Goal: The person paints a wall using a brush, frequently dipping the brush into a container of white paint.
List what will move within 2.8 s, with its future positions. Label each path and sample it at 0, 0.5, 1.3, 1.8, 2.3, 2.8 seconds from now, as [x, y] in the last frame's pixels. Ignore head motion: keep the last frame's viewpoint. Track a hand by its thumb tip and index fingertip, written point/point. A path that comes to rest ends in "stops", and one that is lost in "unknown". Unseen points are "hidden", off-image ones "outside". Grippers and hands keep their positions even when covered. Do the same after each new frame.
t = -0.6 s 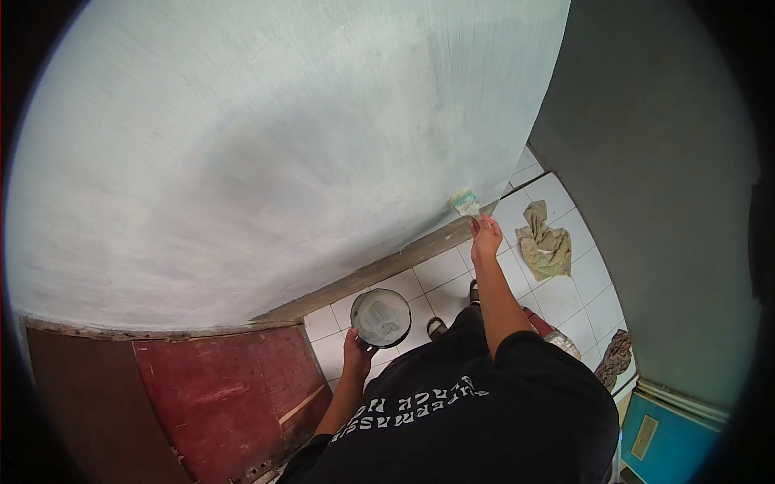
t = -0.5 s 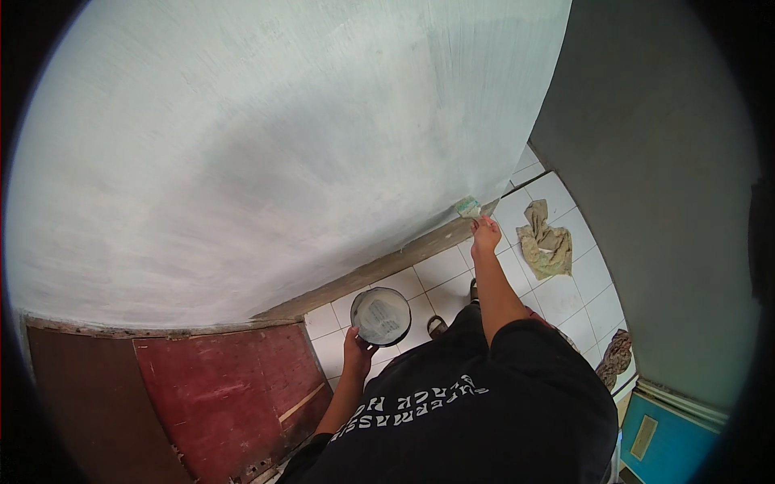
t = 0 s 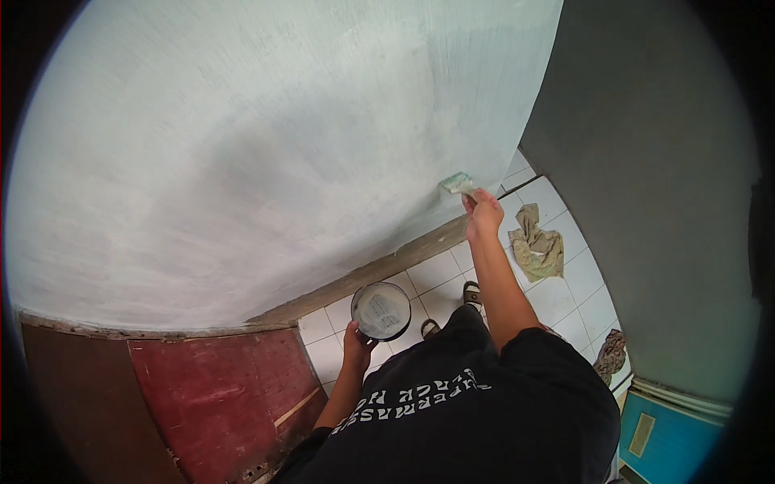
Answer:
green and white paintbrush: [461, 186] [481, 79] [463, 150] [481, 62] [462, 189] [467, 52]
right hand: [478, 190]/[478, 189] [523, 115]/[519, 107] [488, 155]/[487, 152] [524, 95]/[521, 88] [479, 195]/[480, 193] [513, 77]/[515, 73]

